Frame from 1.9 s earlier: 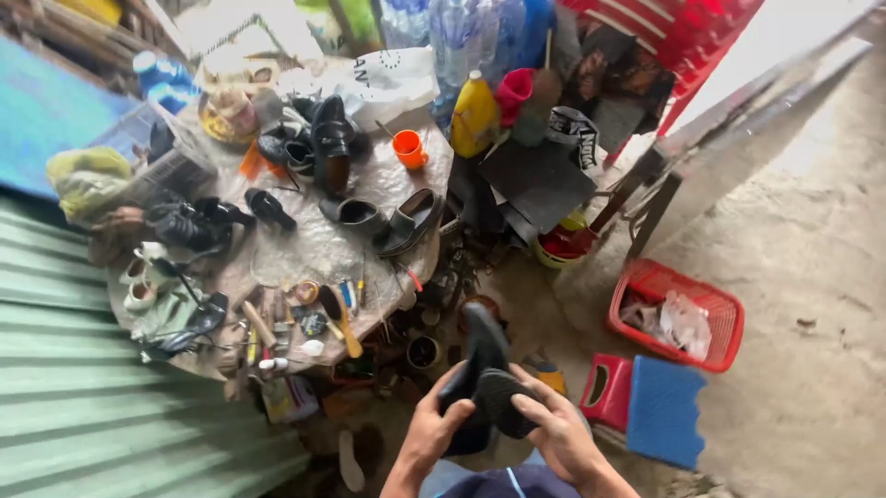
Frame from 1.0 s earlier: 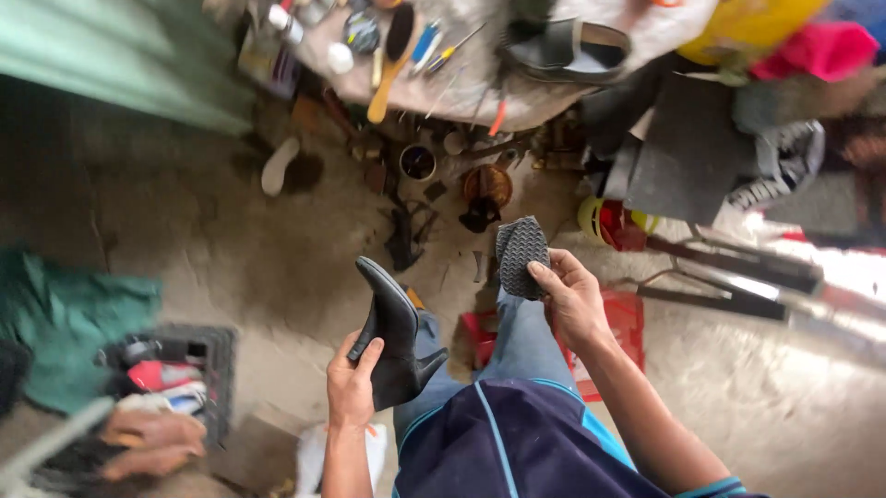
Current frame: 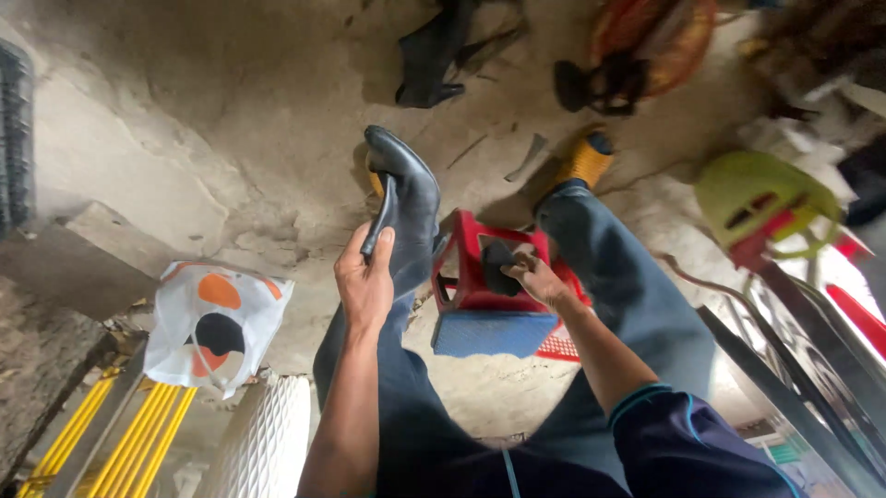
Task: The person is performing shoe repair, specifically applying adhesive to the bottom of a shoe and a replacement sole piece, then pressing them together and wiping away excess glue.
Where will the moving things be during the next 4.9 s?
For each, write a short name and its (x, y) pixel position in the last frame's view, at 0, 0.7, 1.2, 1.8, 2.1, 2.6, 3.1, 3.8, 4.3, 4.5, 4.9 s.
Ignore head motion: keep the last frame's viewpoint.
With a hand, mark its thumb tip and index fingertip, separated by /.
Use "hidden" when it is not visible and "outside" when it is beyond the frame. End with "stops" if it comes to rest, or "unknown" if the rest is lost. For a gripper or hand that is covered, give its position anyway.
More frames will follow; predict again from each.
black high-heeled ankle boot: (408, 205) (407, 150) (345, 138) (396, 281) (408, 240) (498, 300) (439, 255) (376, 142) (363, 142) (360, 138) (387, 155)
black treaded rubber half sole: (500, 267) (497, 256) (496, 145) (506, 196) (515, 191) hidden hidden (504, 67) (509, 66) (510, 67) (488, 102)
red plastic stool with blue seat pad: (491, 290) (494, 270) (511, 230) stops
left hand: (388, 232)/(389, 228) (374, 179)/(383, 170) (321, 176)/(316, 145) (361, 292)/(349, 274) (380, 248)/(365, 219) (470, 267)/(467, 243) (437, 253)/(424, 225) (338, 137)/(348, 124) (331, 151)/(337, 136) (329, 144)/(337, 130) (343, 127)/(359, 106)
right hand: (503, 267)/(506, 269) (492, 250)/(502, 240) (489, 154)/(507, 147) (512, 211)/(513, 181) (516, 208)/(521, 173) (491, 350)/(498, 298) (522, 296)/(524, 258) (501, 89)/(532, 47) (500, 88)/(538, 52) (505, 89)/(537, 59) (499, 87)/(506, 66)

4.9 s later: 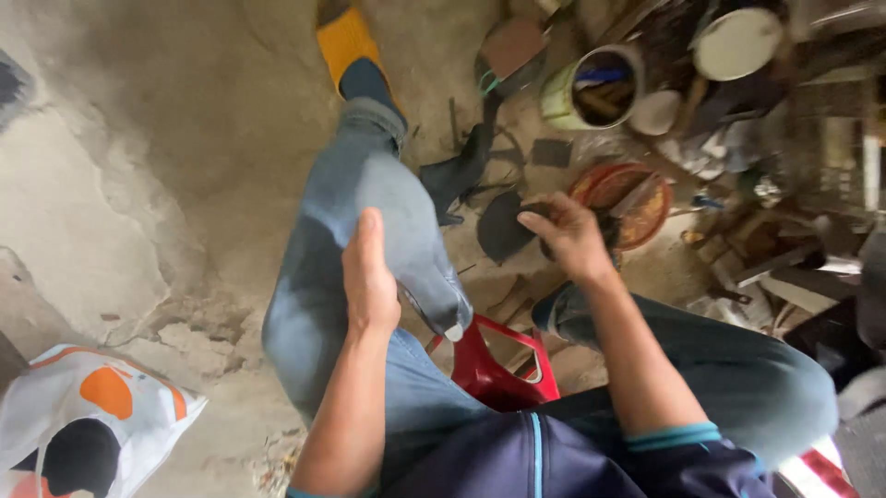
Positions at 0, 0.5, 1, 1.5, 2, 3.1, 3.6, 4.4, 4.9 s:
black high-heeled ankle boot: (413, 249) (494, 427) outside outside outside (495, 265) (511, 254) stops
black high-heeled ankle boot: (457, 173) (457, 173) (457, 173) (457, 173) (457, 173) (457, 173) (457, 173) (571, 368) outside
black treaded rubber half sole: (504, 228) outside outside outside outside (872, 238) (788, 213) (760, 440) outside
left hand: (384, 209)/(390, 203) (480, 392)/(490, 376) outside outside outside (515, 238)/(497, 222) (525, 195)/(495, 195) (613, 422)/(588, 282) outside
right hand: (517, 216)/(524, 202) outside/(631, 473) outside outside outside outside/(829, 190) (848, 274)/(769, 194) outside/(751, 384) outside

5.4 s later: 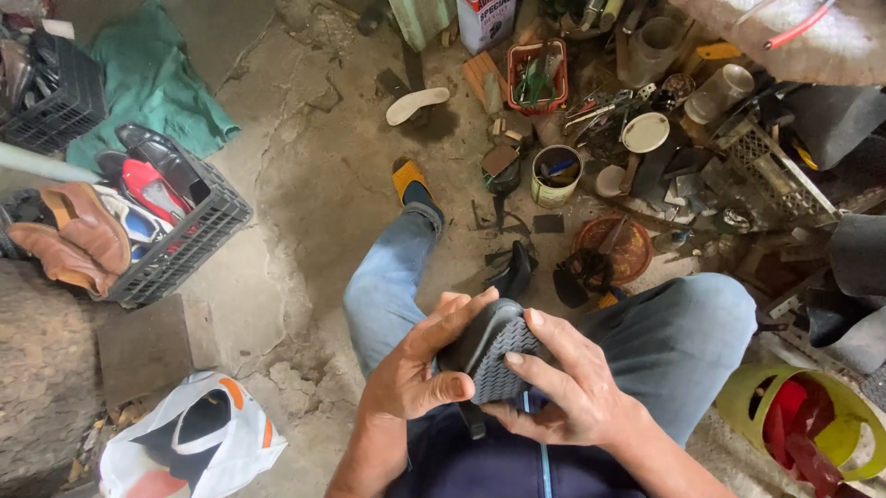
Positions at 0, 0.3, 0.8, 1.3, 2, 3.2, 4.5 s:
black high-heeled ankle boot: (471, 357) (476, 361) (479, 355) (486, 371) (497, 330) (510, 356) (484, 318)
black treaded rubber half sole: (504, 356) (505, 368) (510, 354) (516, 312) (527, 339) (531, 314) (485, 307)
left hand: (466, 387)/(493, 296) (470, 388)/(497, 309) (476, 375)/(505, 298) (481, 301)/(496, 264) (504, 352)/(522, 303) (505, 292)/(530, 275) (464, 311)/(462, 256)
right hand: (486, 406)/(515, 356) (487, 412)/(516, 368) (493, 406)/(526, 352) (514, 374)/(514, 286) (513, 377)/(522, 362) (525, 377)/(528, 295) (527, 345)/(530, 297)

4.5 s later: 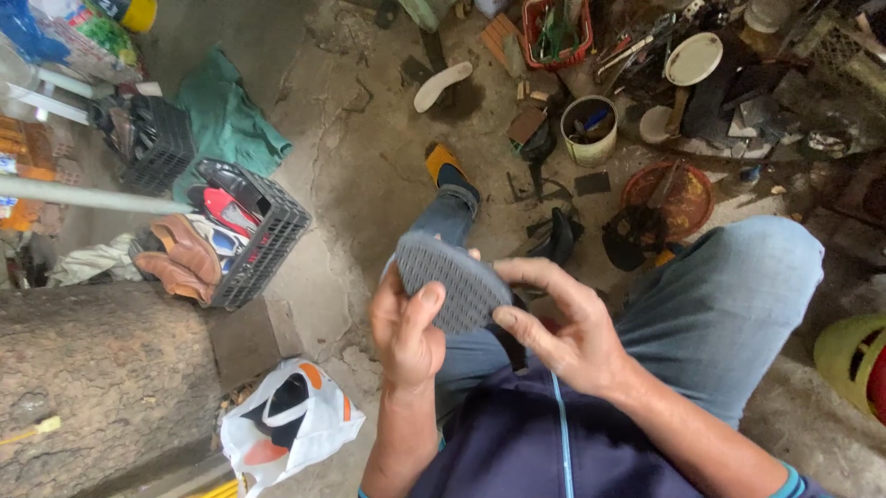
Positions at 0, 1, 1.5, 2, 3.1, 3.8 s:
black high-heeled ankle boot: (464, 293) (465, 310) (467, 318) (469, 304) (468, 293) (447, 275)
black treaded rubber half sole: (454, 284) (487, 311) (490, 330) (484, 303) (485, 297) (435, 278)
left hand: (435, 289)/(432, 237) (455, 323)/(479, 272) (453, 339)/(486, 288) (448, 299)/(471, 260) (481, 326)/(478, 270) (402, 274)/(414, 240)
right hand: (497, 316)/(496, 268) (499, 354)/(493, 316) (499, 357)/(493, 343) (493, 343)/(479, 298) (499, 334)/(500, 322) (462, 320)/(464, 252)

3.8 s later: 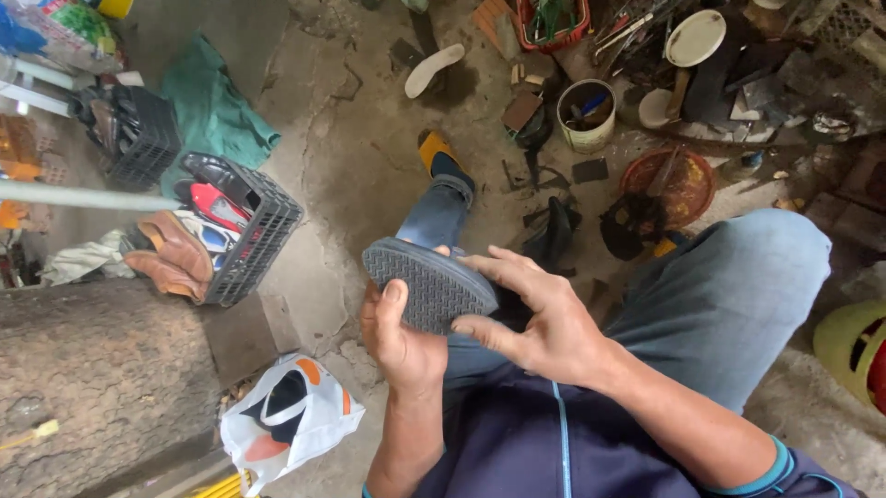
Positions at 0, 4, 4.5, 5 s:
black high-heeled ankle boot: (443, 284) hidden hidden (483, 235)
black treaded rubber half sole: (431, 288) hidden hidden (464, 211)
right hand: (459, 332)/(460, 259) outside outside (493, 212)/(498, 139)

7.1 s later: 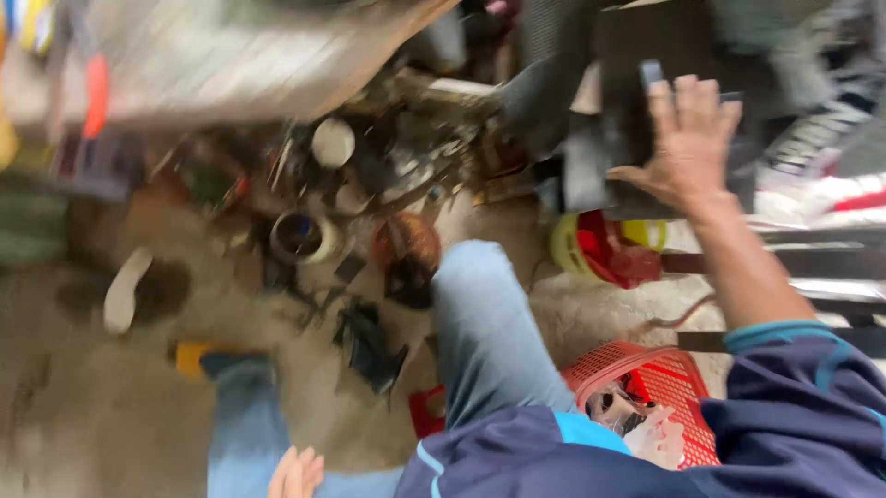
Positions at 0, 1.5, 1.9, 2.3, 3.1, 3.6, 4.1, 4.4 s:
black high-heeled ankle boot: (371, 349) (370, 363) (301, 368) (270, 474) outside outside outside outside
black treaded rubber half sole: hidden (356, 319) hidden hidden (277, 495) (277, 495) (277, 495) hidden
black treaded rubber half sole: hidden (429, 296) (360, 325) (291, 398) outside outside outside outside
left hand: (295, 466)/(295, 449) (374, 326)/(360, 334) (272, 353)/(290, 360) (243, 489)/(258, 460) outside outside outside/(335, 489) outside
right hand: (613, 180)/(657, 84) (440, 312)/(452, 309) (365, 327)/(384, 312) (306, 401)/(303, 381) outside outside outside outside

